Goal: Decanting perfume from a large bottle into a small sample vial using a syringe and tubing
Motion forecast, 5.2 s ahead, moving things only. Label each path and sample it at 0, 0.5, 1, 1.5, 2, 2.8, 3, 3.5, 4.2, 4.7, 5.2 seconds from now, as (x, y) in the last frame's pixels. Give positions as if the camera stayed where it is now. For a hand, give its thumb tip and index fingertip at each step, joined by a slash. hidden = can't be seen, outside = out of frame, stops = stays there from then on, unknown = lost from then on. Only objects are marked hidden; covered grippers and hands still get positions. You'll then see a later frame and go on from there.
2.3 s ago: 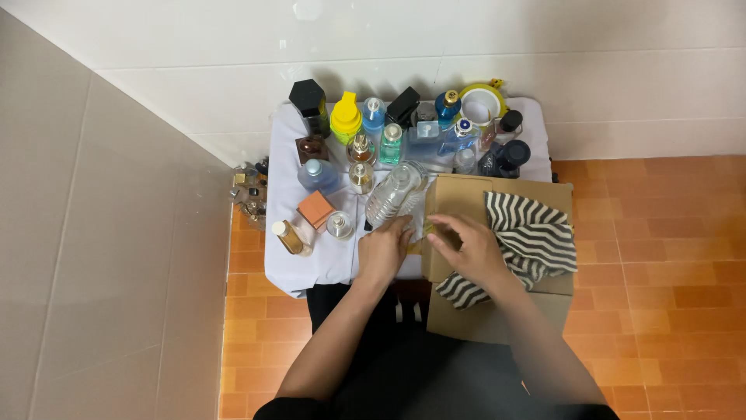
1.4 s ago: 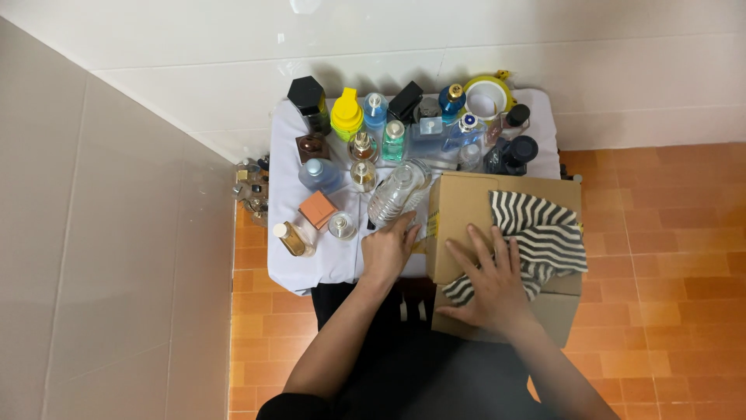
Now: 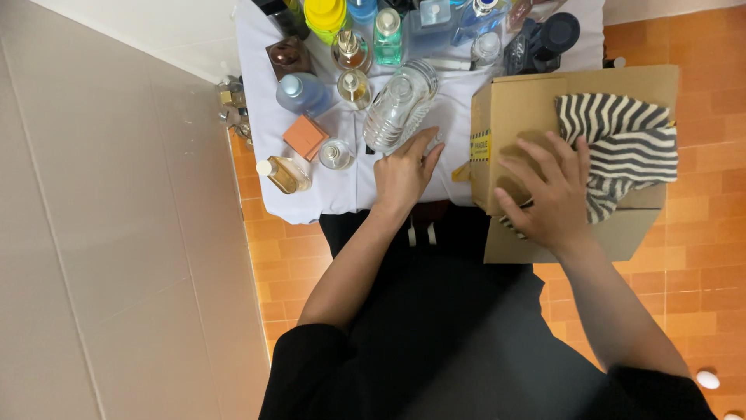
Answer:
syringe with clear tubing: (452, 64) (452, 64) (452, 64) (441, 64) (449, 79) (466, 115) (452, 144) (428, 168) (406, 153) (410, 153) (437, 130)
black and white striped cloth: (610, 152) (630, 164) stops
left hand: (442, 146)/(437, 131) (439, 151)/(431, 131) (431, 163)/(413, 134) (418, 175)/(406, 141) (388, 176)/(392, 139) (462, 163)/(443, 121) (469, 161)/(450, 115) (452, 164)/(452, 150) (408, 160)/(410, 115) (417, 158)/(421, 124) (444, 138)/(450, 94)
right hand: (495, 186)/(502, 161) (464, 124)/(463, 103) (451, 85)/(473, 94) outside/(511, 26) unknown

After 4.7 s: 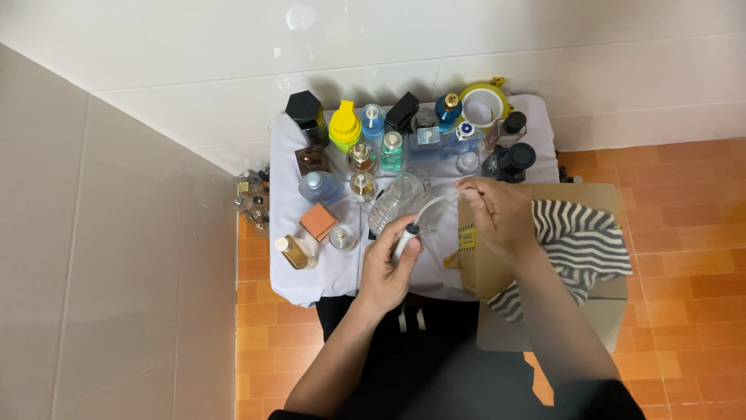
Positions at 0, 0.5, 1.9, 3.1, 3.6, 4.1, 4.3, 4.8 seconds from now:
syringe with clear tubing: (408, 237) (430, 220) (486, 224) (488, 233) (489, 230) (514, 243) (522, 247) (518, 267)
left hand: (414, 240)/(418, 215) (434, 225)/(438, 194) (449, 235)/(459, 202) (441, 247)/(468, 258) (412, 244)/(434, 242) (424, 233)/(440, 210) (453, 245)/(460, 201) (473, 249)/(469, 223)
right hand: (466, 187)/(457, 187) (467, 193)/(451, 208) (469, 228)/(456, 208) (467, 238)/(450, 213) (466, 231)/(452, 212) (489, 247)/(473, 229) (502, 259)/(479, 234) (500, 280)/(468, 262)

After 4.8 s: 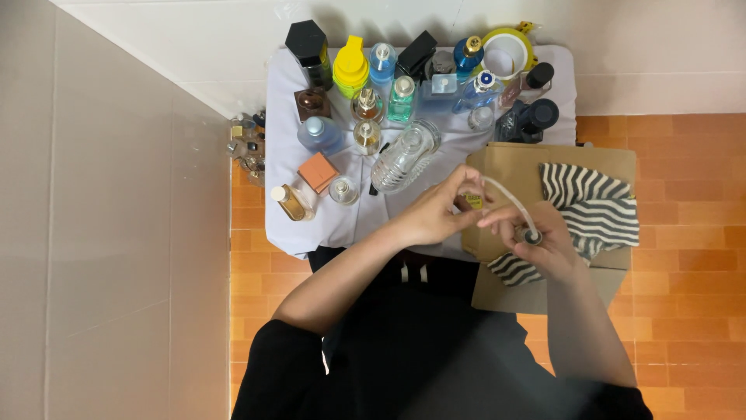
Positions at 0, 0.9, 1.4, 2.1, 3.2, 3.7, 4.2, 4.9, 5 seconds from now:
syringe with clear tubing: (532, 234) (553, 183) (581, 178) (560, 173) (466, 166) (454, 167) stops
large clear ribbed plastic bottle: (406, 155) (406, 155) (406, 155) (411, 152) (404, 173) stops
left hand: (483, 213)/(482, 184) (413, 131)/(420, 120) (424, 137)/(428, 131) (417, 178)/(397, 136) (422, 201)/(390, 164) (420, 188)/(400, 151) (426, 180)/(426, 158) (424, 172)/(428, 158) (425, 172)/(429, 160)
right hand: (515, 248)/(480, 226) (547, 191)/(561, 181) (581, 179)/(583, 173) (551, 169)/(556, 161) (453, 171)/(450, 157) (441, 175)/(439, 164) (432, 177)/(434, 162) (487, 169)/(489, 155) (484, 176)/(485, 160)

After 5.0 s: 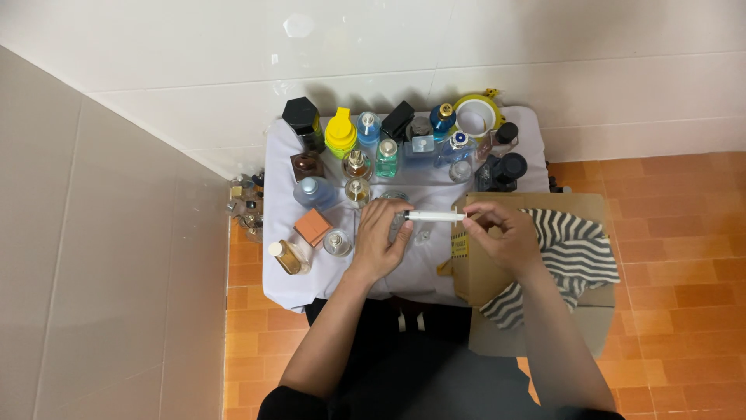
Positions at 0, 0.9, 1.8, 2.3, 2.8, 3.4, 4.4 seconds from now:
left hand: (410, 221)/(412, 209) (432, 228)/(429, 212) stops
right hand: (465, 222)/(464, 208) (458, 229)/(455, 216) (462, 233)/(460, 219) (464, 235)/(462, 222) (464, 236)/(463, 225) (476, 236)/(475, 224) (484, 237)/(485, 226)

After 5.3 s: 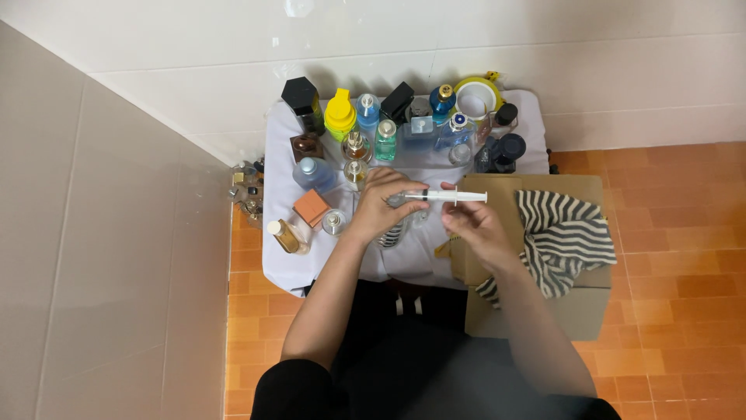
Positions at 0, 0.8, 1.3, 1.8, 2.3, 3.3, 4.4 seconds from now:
syringe with clear tubing: (441, 195) (500, 179) (551, 171) (582, 180) (579, 180) (553, 193) (561, 206)
left hand: (429, 207)/(427, 189) (403, 207)/(404, 183) (402, 204)/(401, 198) (408, 196)/(406, 191) (395, 191)/(401, 181) (386, 192)/(389, 193) (387, 188)/(398, 186)
right hand: (445, 217)/(444, 192) (516, 185)/(501, 179) (570, 180)/(552, 161) (604, 188)/(585, 169) (601, 184)/(579, 168) (571, 195)/(559, 185) (583, 199)/(564, 201)

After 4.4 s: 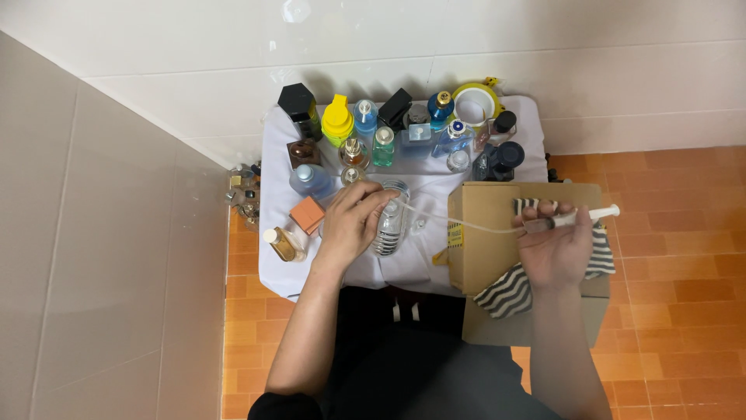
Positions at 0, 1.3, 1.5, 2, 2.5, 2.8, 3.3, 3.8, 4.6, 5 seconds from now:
syringe with clear tubing: (562, 219) (571, 222) (583, 223) (586, 218) (588, 208) (587, 208) (580, 212) (581, 214) stops
left hand: (385, 200)/(396, 198) (396, 225)/(406, 217) (409, 236)/(412, 229) (414, 231)/(406, 226) (425, 201)/(419, 195) (422, 208)/(420, 199) (425, 212)/(425, 204) (423, 218)/(425, 213) (424, 231)/(418, 233) (430, 232)/(424, 234)
right hand: (584, 210)/(564, 212) (585, 210)/(571, 215) (599, 208)/(584, 213) (608, 227)/(587, 214) (645, 237)/(588, 213) (644, 232)/(599, 210) (631, 229)/(598, 212) (629, 231)/(596, 213) (624, 225)/(574, 214) (632, 227)/(582, 218)

